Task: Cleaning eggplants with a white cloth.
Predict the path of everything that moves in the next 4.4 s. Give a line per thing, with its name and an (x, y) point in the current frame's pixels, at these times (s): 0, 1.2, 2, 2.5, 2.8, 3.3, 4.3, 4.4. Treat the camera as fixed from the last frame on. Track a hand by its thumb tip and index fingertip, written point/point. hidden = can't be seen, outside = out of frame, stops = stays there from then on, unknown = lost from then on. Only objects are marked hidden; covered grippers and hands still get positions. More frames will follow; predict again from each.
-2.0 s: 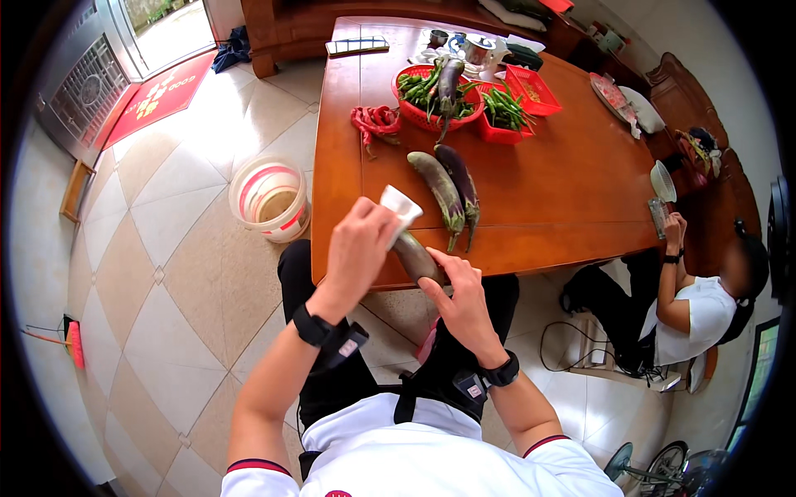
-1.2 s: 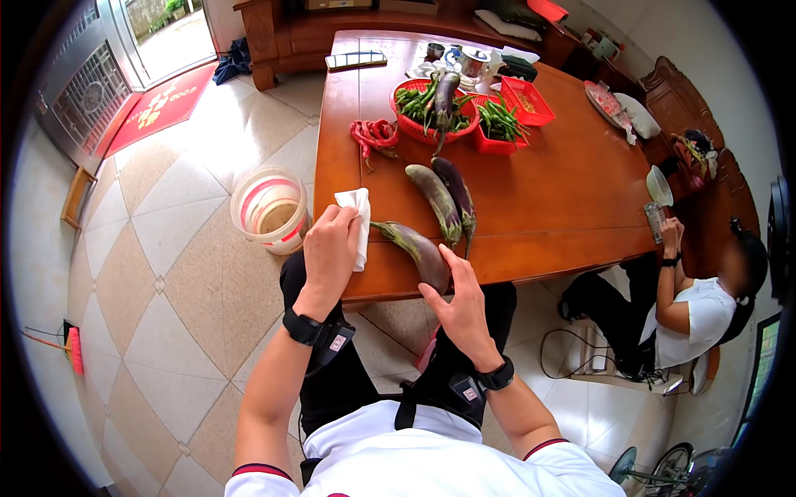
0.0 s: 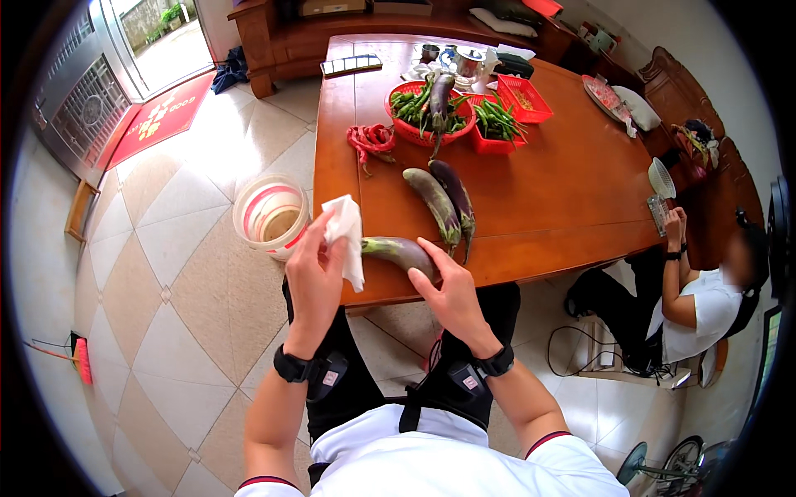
purple-green eggplant: (400, 253) (387, 252) (396, 253) (394, 255) (393, 264) (369, 260) (394, 282) (396, 281)
white cloth: (347, 236) (406, 252) (433, 261) (426, 264) (441, 268) (384, 261) (417, 263) (423, 260)
left hand: (340, 235)/(332, 209) (363, 261)/(357, 240) (363, 266)/(360, 238) (366, 268)/(360, 241) (367, 273)/(365, 247) (359, 271)/(355, 246) (362, 290)/(357, 268) (362, 290)/(357, 269)
right hand: (413, 269)/(423, 239) (416, 249)/(411, 235) (440, 253)/(436, 239) (433, 258)/(432, 248) (452, 261)/(451, 249) (396, 251)/(397, 238) (432, 263)/(428, 252) (436, 262)/(432, 249)

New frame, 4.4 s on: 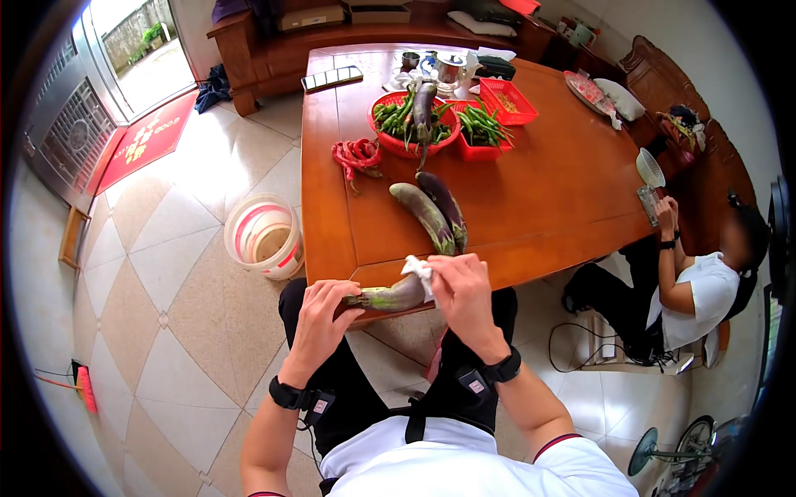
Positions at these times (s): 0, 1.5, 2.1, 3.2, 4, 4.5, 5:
purple-green eggplant: (393, 296) (388, 280) (395, 280) (401, 288) (398, 298) (397, 295) (381, 247)
white cloth: (419, 273) (409, 264) (424, 248) (449, 257) (433, 278) (442, 284) (405, 260)
left hand: (360, 307)/(354, 287) (349, 293)/(357, 274) (354, 306)/(364, 290) (365, 312)/(357, 295) (370, 319)/(358, 304) (360, 310)/(353, 285) (343, 284)/(362, 282)
right hand: (432, 274)/(427, 262) (419, 271)/(416, 256) (431, 260)/(432, 245) (451, 254)/(454, 246) (438, 276)/(442, 268) (445, 277)/(449, 270) (389, 277)/(400, 239)

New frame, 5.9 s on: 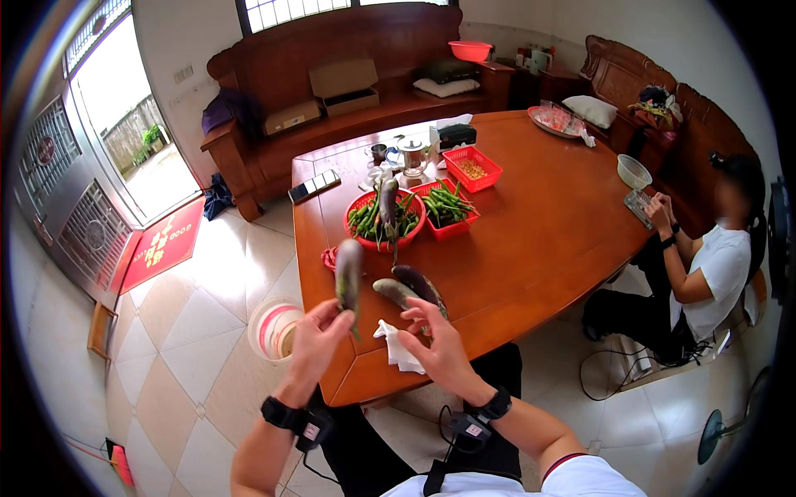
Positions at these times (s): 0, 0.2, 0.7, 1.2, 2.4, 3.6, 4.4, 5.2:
purple-green eggplant: (348, 276) (322, 232) (356, 204) stops
white cloth: (398, 348) (398, 348) (398, 348) (398, 348) (398, 348) (427, 292) (424, 318) (372, 324)
pale green-purple eggplant: (397, 293) (397, 293) (397, 293) (397, 293) (349, 355) (309, 378) (312, 383) (296, 390)
dark purple eggplant: (422, 287) (422, 287) (422, 287) (422, 287) (413, 286) (474, 265) stops
left hand: (349, 309)/(350, 300) (325, 254)/(330, 253) (347, 213)/(349, 214) (346, 235)/(343, 226) (359, 362)/(367, 355) (312, 393)/(320, 388) (312, 398)/(321, 394) (297, 401)/(308, 403)
right hand: (398, 333)/(408, 297) (445, 326)/(454, 299) (445, 335)/(449, 314) (438, 336)/(446, 313) (419, 312)/(431, 279) (434, 301)/(429, 289) (438, 341)/(430, 332) (386, 340)/(371, 327)

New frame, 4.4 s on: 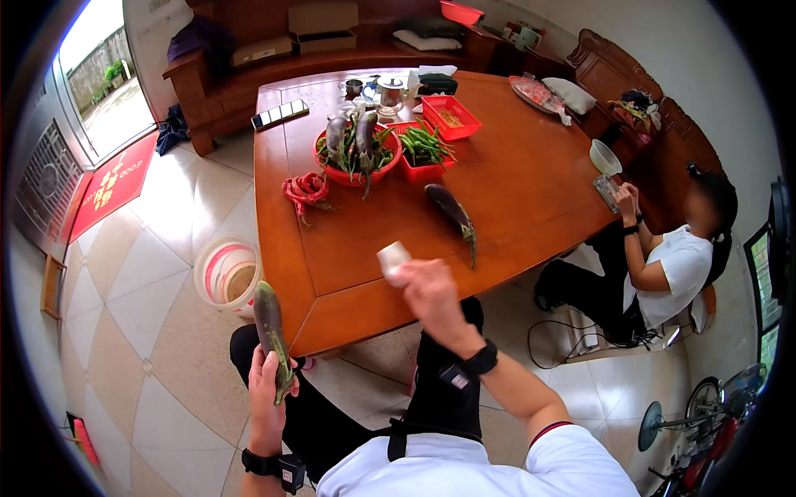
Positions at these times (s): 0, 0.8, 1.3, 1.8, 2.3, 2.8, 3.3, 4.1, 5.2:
white cloth: (394, 261) (337, 263) (302, 352) (317, 330) (315, 282) (387, 303) (351, 291) (383, 267) (388, 290)
pale green-purple eggplant: (270, 329) (254, 337) (248, 340) (267, 333) (267, 330) (319, 302) (358, 315) (364, 315) (379, 327)
left hand: (268, 347)/(277, 342) (252, 351)/(263, 353) (247, 355)/(258, 355) (266, 352)/(273, 342) (265, 349)/(273, 344) (319, 328)/(309, 306) (347, 325)/(345, 311) (360, 343)/(351, 321) (376, 360)/(355, 340)
right hand: (404, 288)/(397, 277) (349, 284)/(333, 268) (328, 353)/(311, 354) (350, 342)/(326, 337) (338, 308)/(316, 296) (414, 321)/(396, 310) (372, 316)/(353, 298) (400, 295)/(382, 269) (407, 310)/(390, 289)

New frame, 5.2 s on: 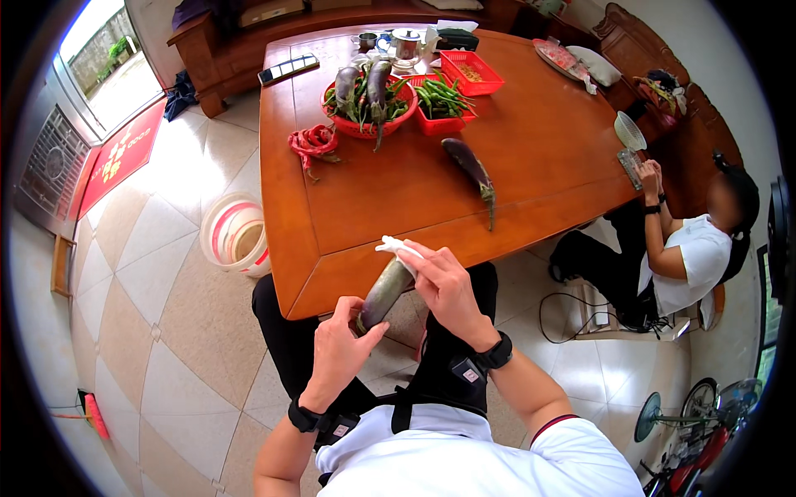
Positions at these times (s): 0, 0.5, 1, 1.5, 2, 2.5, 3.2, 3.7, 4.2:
white cloth: (397, 250) (421, 233) (371, 242) (348, 270) (388, 228) (380, 228) (360, 213) (363, 215) (329, 224)
pale green-purple eggplant: (387, 290) (378, 278) (362, 277) (368, 267) (372, 275) (371, 275) (376, 262) (423, 220) (413, 230)
left hand: (382, 325)/(361, 302) (350, 308)/(350, 289) (339, 303)/(335, 276) (344, 309)/(339, 280) (346, 313)/(341, 283) (347, 313)/(342, 281) (331, 254)/(345, 248) (333, 214)/(345, 197) (309, 224)/(309, 218)
right hand: (417, 273)/(400, 248) (434, 258)/(424, 228) (391, 271)/(371, 246) (383, 286)/(359, 265) (405, 243)/(390, 225) (401, 237)/(384, 223) (404, 280)/(399, 236) (437, 244)/(440, 228) (427, 250)/(432, 239)

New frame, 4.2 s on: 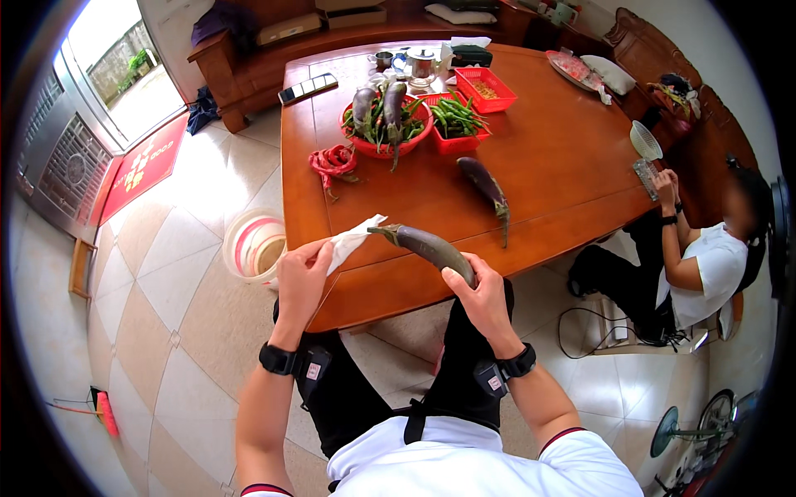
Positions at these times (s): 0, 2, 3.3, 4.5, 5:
white cloth: (350, 241) (397, 256) (368, 261) (371, 276) (370, 276)
pale green-purple eggplant: (430, 247) (380, 254) (394, 281) (396, 295) (396, 299)
left hand: (330, 241)/(330, 235) (393, 264)/(400, 252) (371, 266)/(371, 253) (381, 292)/(383, 276) (385, 296)/(383, 290)
right hand: (444, 267)/(449, 256) (405, 285)/(416, 253) (400, 302)/(408, 258) (397, 310)/(398, 276) (397, 313)/(394, 282)

